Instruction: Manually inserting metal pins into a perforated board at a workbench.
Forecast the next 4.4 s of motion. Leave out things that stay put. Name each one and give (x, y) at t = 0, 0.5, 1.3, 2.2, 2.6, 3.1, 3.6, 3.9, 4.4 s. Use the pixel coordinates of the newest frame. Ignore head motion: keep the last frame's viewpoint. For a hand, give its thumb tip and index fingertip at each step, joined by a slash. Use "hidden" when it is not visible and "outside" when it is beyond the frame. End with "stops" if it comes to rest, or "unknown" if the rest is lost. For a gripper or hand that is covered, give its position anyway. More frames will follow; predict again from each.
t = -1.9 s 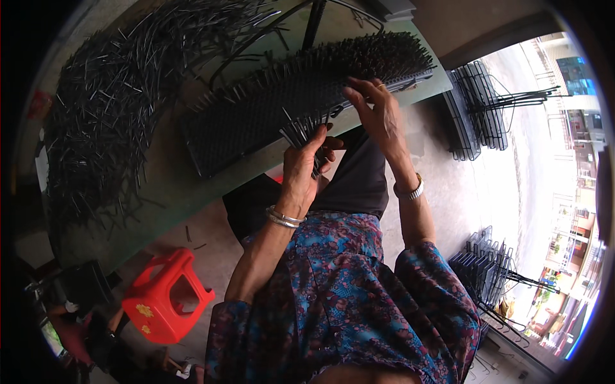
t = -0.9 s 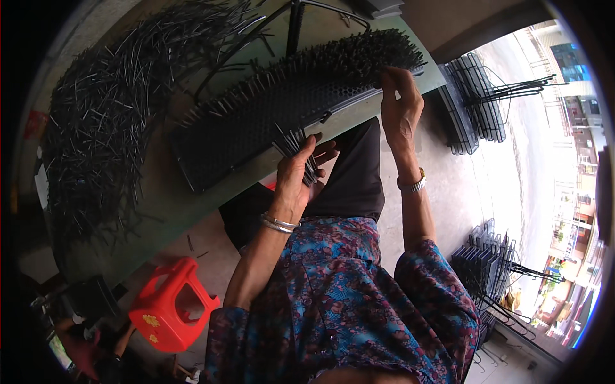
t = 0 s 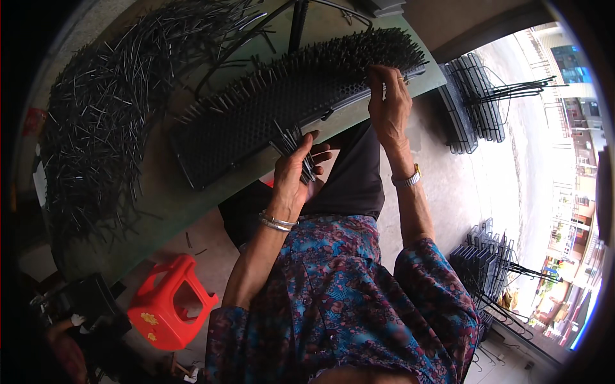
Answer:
right hand: (374, 75)/(374, 68) (373, 75)/(373, 68) (371, 80)/(369, 72) (375, 68)/(377, 66) (369, 66)/(370, 64) (365, 73)/(365, 68) (357, 72)/(356, 67) (364, 71)/(363, 64) (364, 72)/(366, 68)

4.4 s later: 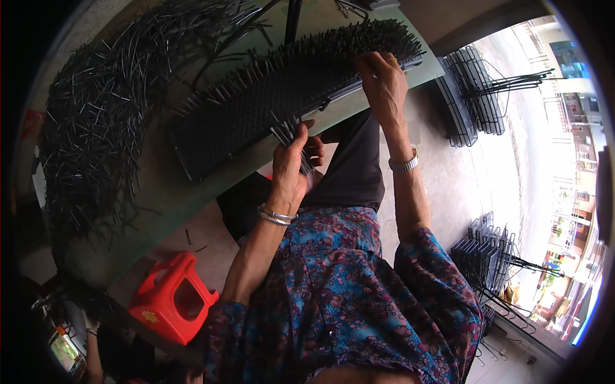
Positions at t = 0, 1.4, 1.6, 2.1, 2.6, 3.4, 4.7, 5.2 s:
bundle of black metal pins: (291, 136) (294, 140) (294, 138) (295, 137) (293, 135) (298, 135) (294, 137) (273, 143)
left hand: (302, 122)/(312, 124) (306, 126)/(315, 125) (309, 125)/(317, 126) (310, 124)/(319, 126) (309, 121)/(320, 125) (313, 123)/(324, 126) (308, 125)/(321, 128) (287, 131)/(298, 137)
right hand: (359, 62)/(360, 58) (358, 58)/(360, 55) (355, 62)/(356, 59) (357, 69)/(355, 62) (360, 69)/(359, 60) (361, 65)/(361, 58) (362, 65)/(363, 60) (349, 95)/(353, 86)

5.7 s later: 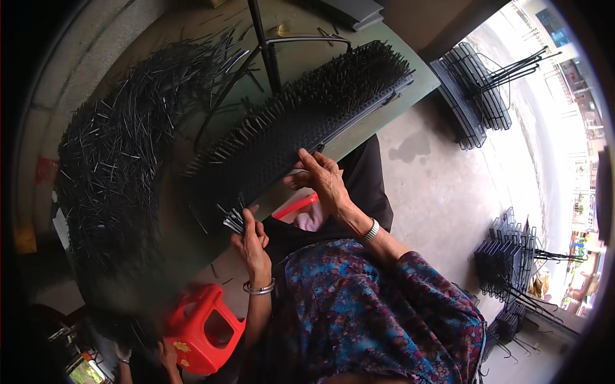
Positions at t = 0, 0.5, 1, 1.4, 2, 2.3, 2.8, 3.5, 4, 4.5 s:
bundle of black metal pins: (237, 221) (237, 218) (271, 187) (289, 182) (289, 181) (280, 178) (294, 174) stops
black perforated board: (293, 136) (287, 134) (295, 121) stops
left hand: (246, 209)/(256, 207) (248, 204)/(260, 206) (280, 177)/(295, 184) (305, 170)/(313, 176) (306, 173)/(317, 171) (290, 160)/(307, 163) (303, 161)/(316, 162) (298, 162)/(313, 161) stops
right hand: (304, 149)/(299, 163) (309, 136)/(303, 154) (314, 138)/(312, 151) (310, 154)/(309, 151) (311, 154)/(310, 153) (344, 105)/(343, 100) (341, 74)/(341, 67) (338, 68)/(335, 64) (335, 68)/(331, 61) (334, 69)/(330, 62)

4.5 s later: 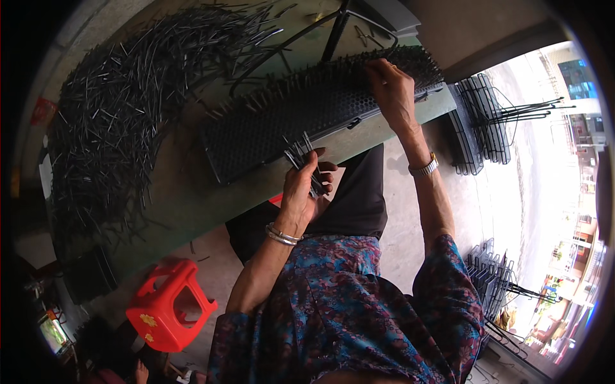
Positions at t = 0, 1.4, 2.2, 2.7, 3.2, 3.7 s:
small pinch of black metal pins: hidden hidden hidden (329, 145) (335, 155) (354, 123)
left hand: (312, 150)/(324, 151) (316, 150)/(327, 151) (317, 149)/(331, 150) (326, 150)/(338, 153) (329, 150)/(341, 161) (313, 140)/(328, 150)
right hand: (371, 69)/(368, 61) (368, 73)/(366, 66) (365, 77)/(369, 67) (334, 132)/(334, 135) (340, 133)/(339, 137) (378, 109)/(376, 108)

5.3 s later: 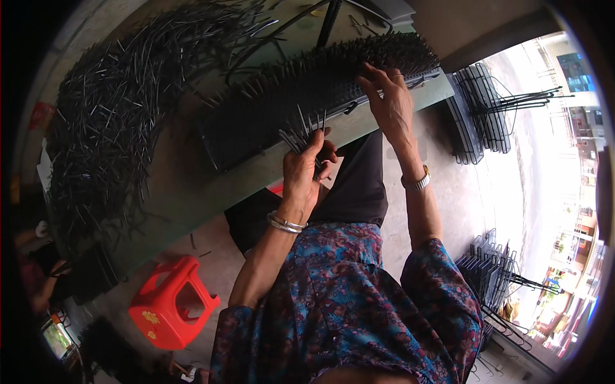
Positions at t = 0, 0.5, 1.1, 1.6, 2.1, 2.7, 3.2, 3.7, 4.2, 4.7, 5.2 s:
bundle of black metal pins: (304, 139) (310, 141) (299, 140) (301, 141) (309, 142) (307, 143) (312, 141) (318, 139) (317, 143) (298, 143) (298, 140)
left hand: (319, 131)/(328, 132) (332, 136)/(338, 140) (305, 129)/(319, 131) (314, 133)/(325, 137) (323, 135)/(334, 138) (321, 137)/(331, 139) (326, 137)/(338, 138) (331, 135)/(343, 137) (333, 138)/(348, 146) (309, 126)/(328, 131) (306, 130)/(322, 134)
right hand: (360, 80)/(364, 70) (341, 116)/(338, 119) (402, 73)/(400, 66) (395, 74)/(393, 69) (376, 76)/(378, 66) (395, 91)/(394, 85) (389, 74)/(389, 71) (378, 82)/(380, 72) (341, 111)/(338, 114) (365, 78)/(364, 77) (367, 57)/(368, 52)

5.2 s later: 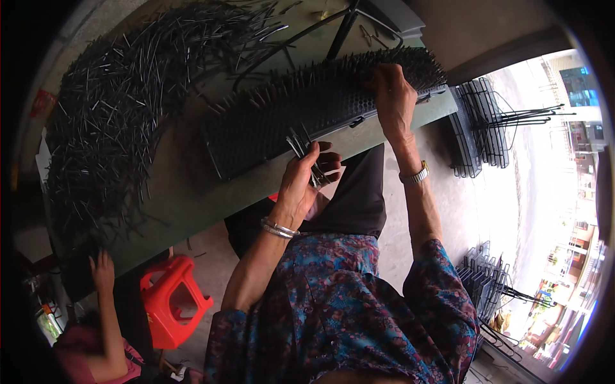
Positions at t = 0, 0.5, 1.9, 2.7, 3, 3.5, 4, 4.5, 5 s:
bundle of black metal pins: (305, 152) (300, 148) (321, 150) (311, 151) (304, 148) (301, 151) (303, 147) (304, 150) (311, 146)
left hand: (313, 142)/(328, 147) (309, 143)/(322, 149) (335, 148)/(347, 157) (322, 143)/(338, 151) (312, 139)/(328, 146) (306, 140)/(323, 148) (312, 142)/(322, 153) (315, 143)/(330, 152) (322, 143)/(338, 151)
right hand: (378, 72)/(380, 68) (370, 75)/(368, 68) (345, 131)/(342, 133) (391, 77)/(391, 73) (390, 77)/(390, 72) (388, 71)/(387, 67) (385, 74)/(380, 65) (377, 80)/(375, 74) (378, 83)/(377, 74)

